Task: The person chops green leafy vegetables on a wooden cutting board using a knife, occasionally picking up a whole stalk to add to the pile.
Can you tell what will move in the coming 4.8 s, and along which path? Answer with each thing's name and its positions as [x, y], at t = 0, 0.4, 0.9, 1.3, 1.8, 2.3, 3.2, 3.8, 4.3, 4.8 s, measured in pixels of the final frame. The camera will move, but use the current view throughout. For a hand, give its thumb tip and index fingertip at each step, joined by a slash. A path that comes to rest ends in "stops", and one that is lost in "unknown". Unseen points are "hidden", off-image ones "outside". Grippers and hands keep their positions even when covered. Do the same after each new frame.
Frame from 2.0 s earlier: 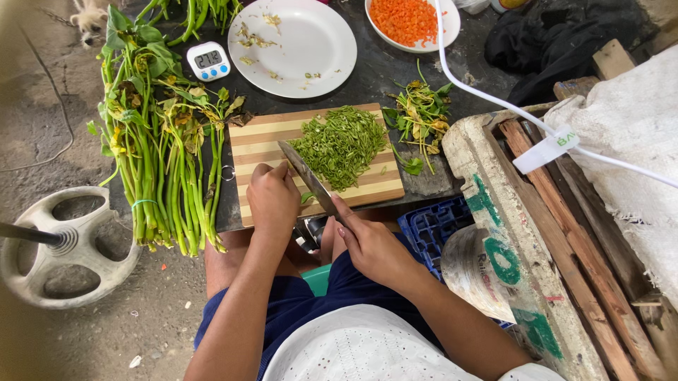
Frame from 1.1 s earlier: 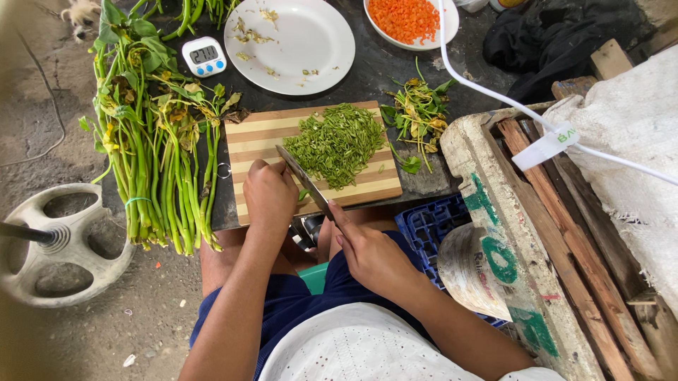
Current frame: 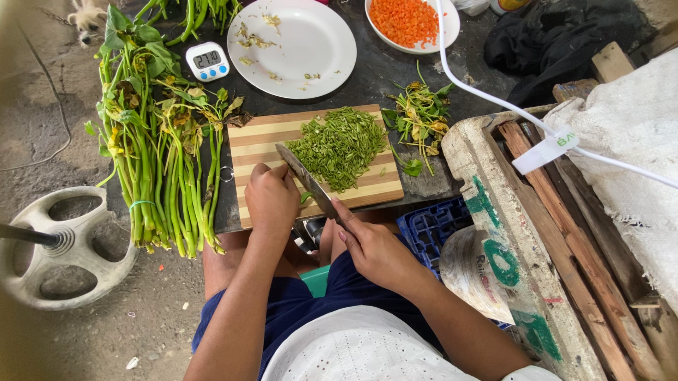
large steel kitchen knife: [316, 190] [318, 195] [310, 184] [316, 191] [316, 194] [306, 181] [315, 194] [301, 179] [313, 188] [315, 196]
right hand: [340, 234]/[335, 193] [343, 238]/[337, 197] [333, 223]/[327, 184] [339, 231]/[332, 191] [343, 238]/[335, 196] [328, 223]/[324, 182] [342, 237]/[333, 194] [324, 220]/[320, 180] [337, 228]/[331, 189] [342, 238]/[333, 197]

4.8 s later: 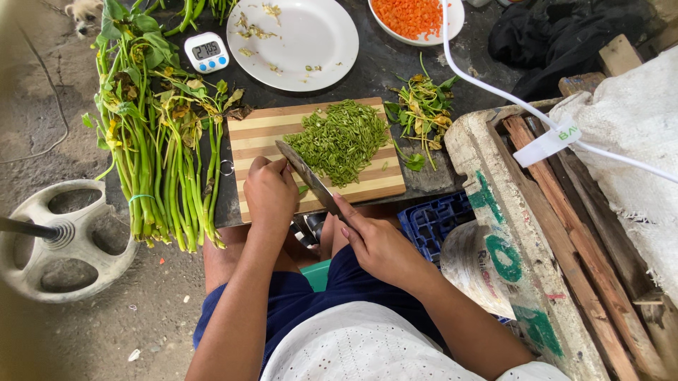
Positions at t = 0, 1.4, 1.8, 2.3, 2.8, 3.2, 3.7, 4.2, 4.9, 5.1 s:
large steel kitchen knife: [317, 187] [317, 185] [322, 194] [303, 174] [315, 181] [316, 186] [307, 173] [316, 183] [316, 183] [319, 189]
right hand: [344, 231]/[335, 189] [343, 227]/[335, 187] [349, 241]/[342, 197] [324, 215]/[320, 172] [340, 226]/[335, 183] [341, 230]/[335, 188] [328, 217]/[323, 173] [339, 226]/[334, 186] [341, 227]/[334, 185] [347, 235]/[339, 192]

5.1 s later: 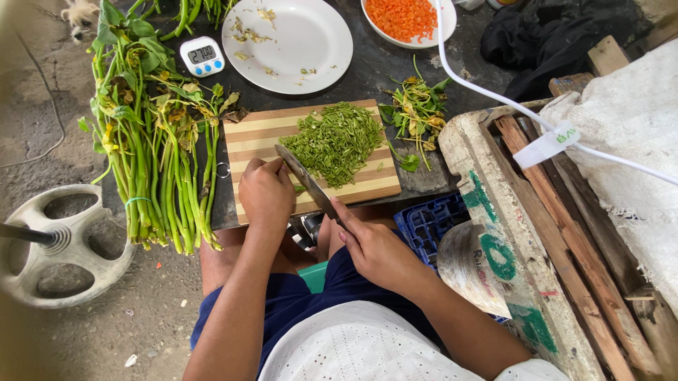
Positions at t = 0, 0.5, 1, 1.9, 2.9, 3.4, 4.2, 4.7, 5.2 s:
large steel kitchen knife: [315, 190] [299, 173] [314, 183] [309, 185] [315, 190] [313, 190] [315, 186] [315, 191] [309, 186]
right hand: [342, 236]/[334, 193] [321, 214]/[316, 173] [337, 226]/[333, 185] [328, 228]/[324, 188] [339, 233]/[332, 191] [334, 232]/[329, 191] [336, 228]/[331, 187] [341, 236]/[335, 194] [333, 229]/[327, 189]

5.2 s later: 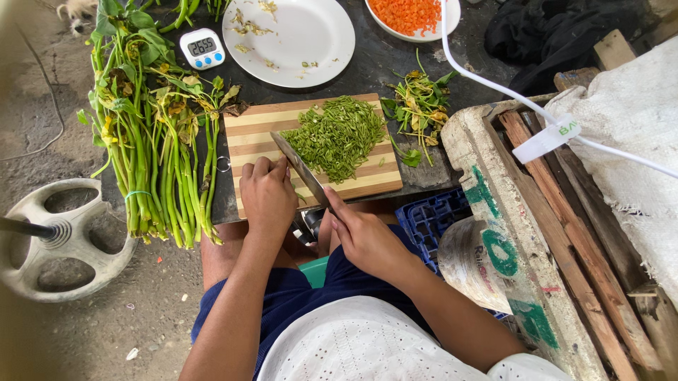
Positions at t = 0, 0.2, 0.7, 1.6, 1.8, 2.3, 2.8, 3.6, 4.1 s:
right hand: [333, 223]/[327, 182] [325, 210]/[320, 168] [337, 220]/[331, 180] [341, 233]/[335, 191] [327, 213]/[322, 173] [343, 226]/[336, 185] [342, 233]/[336, 190] [334, 220]/[329, 181] [336, 226]/[329, 186]

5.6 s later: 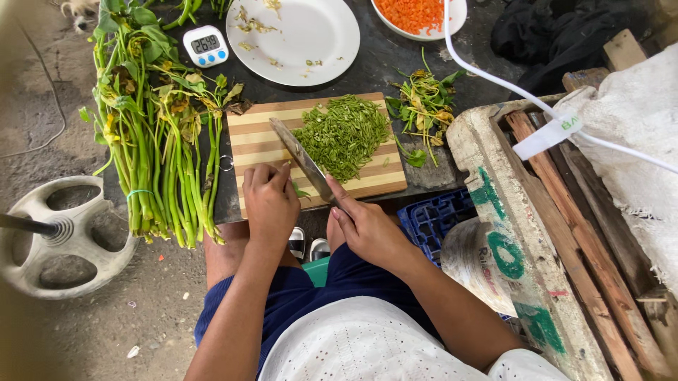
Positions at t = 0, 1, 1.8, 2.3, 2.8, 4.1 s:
large steel kitchen knife: [309, 168] [310, 181] [310, 180] [316, 188] [304, 174] [317, 174]
short leafy green stem piece: [299, 190] [299, 191] [299, 189] [298, 190] [293, 185] [399, 100]
left hand: [285, 180]/[289, 165] [284, 179]/[288, 164] [285, 179]/[288, 164] [284, 178]/[289, 166] [284, 169]/[283, 167] [409, 101]/[406, 84]
right hand: [335, 214]/[331, 173] [337, 226]/[330, 185] [337, 225]/[330, 184] [345, 234]/[339, 193] [331, 215]/[323, 175] [347, 217]/[337, 191]

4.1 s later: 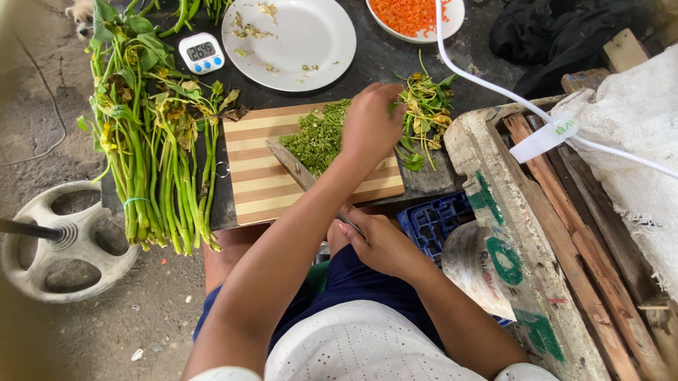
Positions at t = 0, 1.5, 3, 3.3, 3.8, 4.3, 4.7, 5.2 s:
large steel kitchen knife: [310, 183] [311, 188] [313, 187] [311, 187] [310, 187] [300, 177] [284, 140] [283, 136]
long green stalk with yellowed leaves: hidden [183, 130] [58, 108] [58, 117] [112, 133] [185, 144] [220, 169] [233, 176]
left hand: [403, 108]/[400, 91] [180, 129]/[174, 126] [40, 133]/[64, 114] [61, 123]/[63, 112] [109, 126]/[112, 122] [186, 150]/[191, 143] [231, 176]/[227, 173] [222, 170]/[224, 169]
right hand: [341, 226]/[331, 200] [337, 227]/[330, 187] [341, 226]/[333, 185] [342, 229]/[334, 188] [341, 227]/[332, 188] [322, 230]/[327, 207] [298, 223]/[310, 191] [282, 219]/[297, 194]

